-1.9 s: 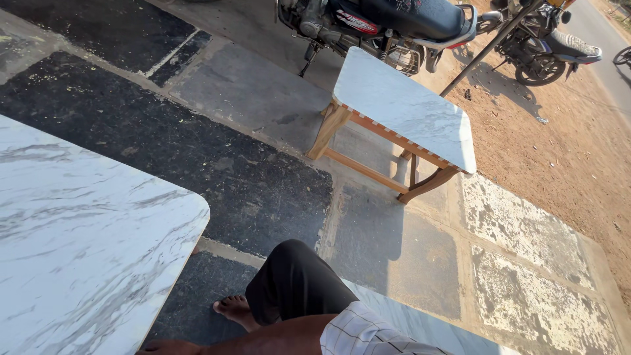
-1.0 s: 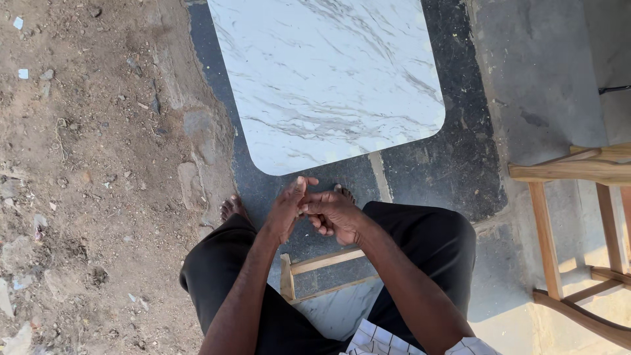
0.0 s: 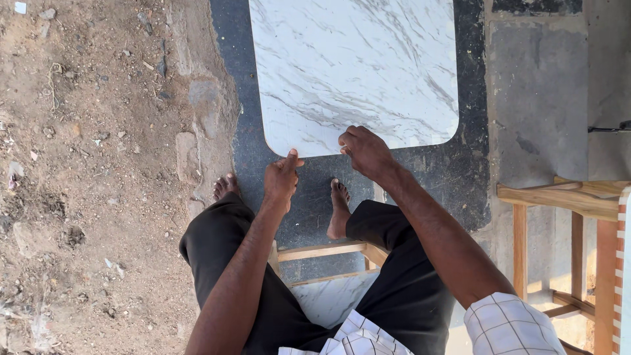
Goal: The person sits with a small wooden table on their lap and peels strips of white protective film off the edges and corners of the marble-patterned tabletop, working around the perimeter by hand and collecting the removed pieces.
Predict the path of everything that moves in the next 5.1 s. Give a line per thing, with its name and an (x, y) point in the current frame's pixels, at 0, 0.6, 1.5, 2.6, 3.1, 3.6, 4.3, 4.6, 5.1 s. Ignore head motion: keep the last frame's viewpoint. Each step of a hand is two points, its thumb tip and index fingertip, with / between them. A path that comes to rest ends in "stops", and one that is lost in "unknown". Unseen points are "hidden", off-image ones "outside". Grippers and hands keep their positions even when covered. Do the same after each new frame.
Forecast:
left hand: (295, 146)/(305, 162) (297, 144)/(307, 161) (297, 153)/(305, 165) (302, 157)/(305, 181) (311, 162)/(312, 183) (296, 154)/(303, 170) stops
right hand: (344, 151)/(343, 148) (343, 150)/(340, 141) (349, 150)/(349, 151) (344, 168)/(337, 165) (341, 154)/(336, 154) (345, 155)/(335, 152) (353, 146)/(345, 140) (351, 144)/(349, 141) (347, 146)/(353, 138)

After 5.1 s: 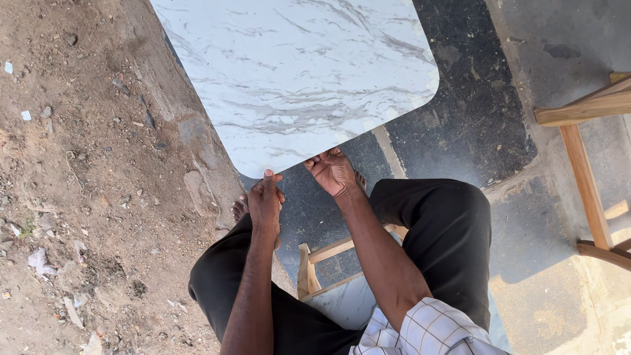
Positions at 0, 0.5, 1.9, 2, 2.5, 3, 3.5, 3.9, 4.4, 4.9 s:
crumpled wad of white film strips: hidden (279, 204) (295, 196) (296, 196) (300, 197) (303, 180) hidden hidden hidden (306, 207)
left hand: (268, 166)/(285, 177) (268, 171)/(290, 179) (288, 164)/(303, 175) (298, 171)/(306, 169) (302, 175)/(310, 171) (292, 172)/(298, 155) (326, 185)/(327, 176) (320, 184)/(323, 179) (317, 185)/(320, 180) (307, 187)/(313, 178)
right hand: (313, 143)/(318, 132) (322, 148)/(331, 140) (346, 129)/(349, 122) (343, 126)/(347, 122) (345, 132)/(343, 129) (320, 209)/(314, 210) (368, 126)/(364, 113) (372, 128)/(376, 125) (369, 125)/(370, 114) (378, 121)/(371, 106)

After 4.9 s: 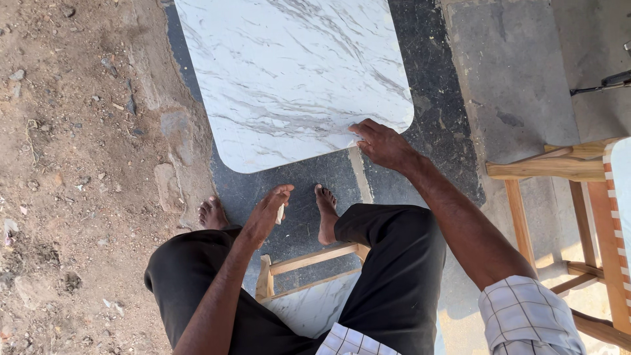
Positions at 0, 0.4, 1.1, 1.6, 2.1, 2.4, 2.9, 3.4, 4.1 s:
crumpled wad of white film strips: (280, 213) (288, 213) hidden hidden hidden hidden (308, 202) hidden hidden
left hand: (284, 194)/(291, 187) (291, 203)/(299, 202) (295, 196)/(292, 215) (292, 194)/(294, 213) (293, 194)/(293, 212) (292, 198)/(293, 214) (313, 193)/(311, 184) (329, 128)/(321, 150) (307, 117)/(309, 126)
right hand: (358, 145)/(353, 131) (348, 161)/(347, 157) (369, 144)/(368, 132) (371, 147)/(370, 135) (370, 146)/(371, 139) (378, 144)/(373, 142) (365, 168)/(354, 155) (370, 120)/(365, 118) (396, 130)/(389, 129)

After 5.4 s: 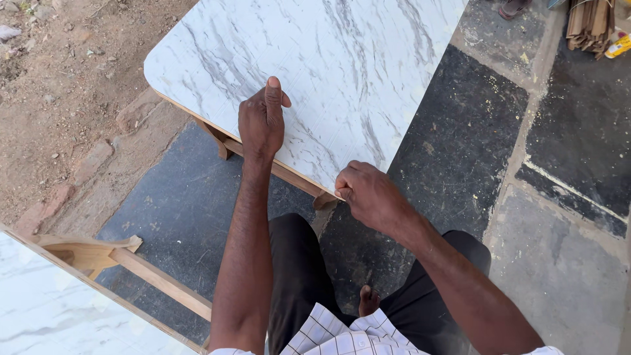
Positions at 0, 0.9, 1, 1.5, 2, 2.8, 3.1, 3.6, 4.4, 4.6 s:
crumpled wad of white film strips: hidden hidden hidden (265, 93) hidden hidden hidden hidden hidden (317, 145)
small strip of white film: hidden (338, 186) (331, 193) (302, 220) hidden hidden hidden hidden hidden hidden
left hand: (271, 80)/(286, 109) (272, 76)/(288, 103) (272, 75)/(289, 102) (265, 100)/(267, 65) (330, 122)/(334, 108) (336, 105)/(338, 118) (329, 119)/(332, 131) (331, 121)/(333, 132) (333, 124)/(335, 134) (336, 131)/(329, 116)
right hand: (339, 190)/(344, 189) (343, 180)/(347, 177) (341, 188)/(344, 183) (308, 240)/(308, 229) (363, 183)/(359, 178) (362, 167)/(364, 164) (367, 177)/(361, 172) (365, 186)/(367, 181) (374, 200)/(369, 198) (364, 217)/(362, 210)

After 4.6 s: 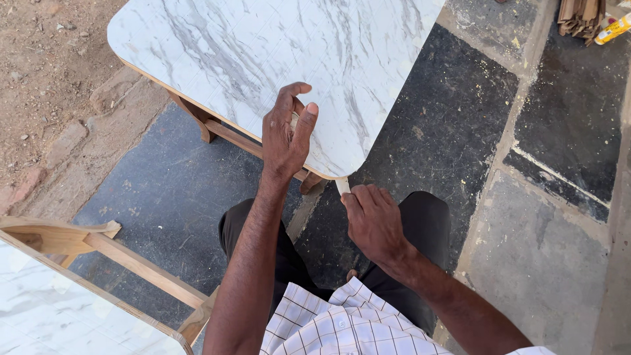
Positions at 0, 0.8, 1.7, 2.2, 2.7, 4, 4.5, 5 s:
left hand: (314, 106)/(308, 91) (332, 93)/(326, 90) (325, 97)/(329, 115) (320, 97)/(326, 118) (314, 96)/(326, 119) (332, 104)/(330, 93) (324, 104)/(325, 119) (324, 106)/(325, 103)
right hand: (346, 202)/(344, 195) (350, 164)/(352, 161) (366, 165)/(362, 150) (357, 172)/(353, 165) (358, 169)/(355, 166) (367, 142)/(363, 133) (374, 141)/(371, 138) (376, 141)/(372, 138)

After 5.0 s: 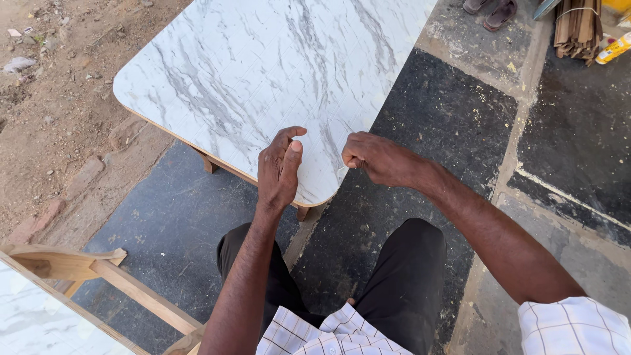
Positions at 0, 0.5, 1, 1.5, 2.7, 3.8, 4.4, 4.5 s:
small strip of white film: (342, 172) (342, 172) (322, 209) hidden hidden hidden hidden hidden
left hand: (296, 138)/(304, 134) (296, 139)/(305, 137) (295, 144)/(295, 126) (300, 115)/(294, 104) (273, 120)/(288, 142) (287, 112)/(288, 130) (273, 111)/(279, 127) (273, 110)/(280, 126)
right hand: (356, 168)/(351, 165) (355, 181)/(348, 163) (331, 216)/(322, 205) (353, 147)/(347, 142) (347, 154)/(351, 153) (326, 144)/(328, 137) (324, 134)/(324, 133) (328, 141)/(322, 135)

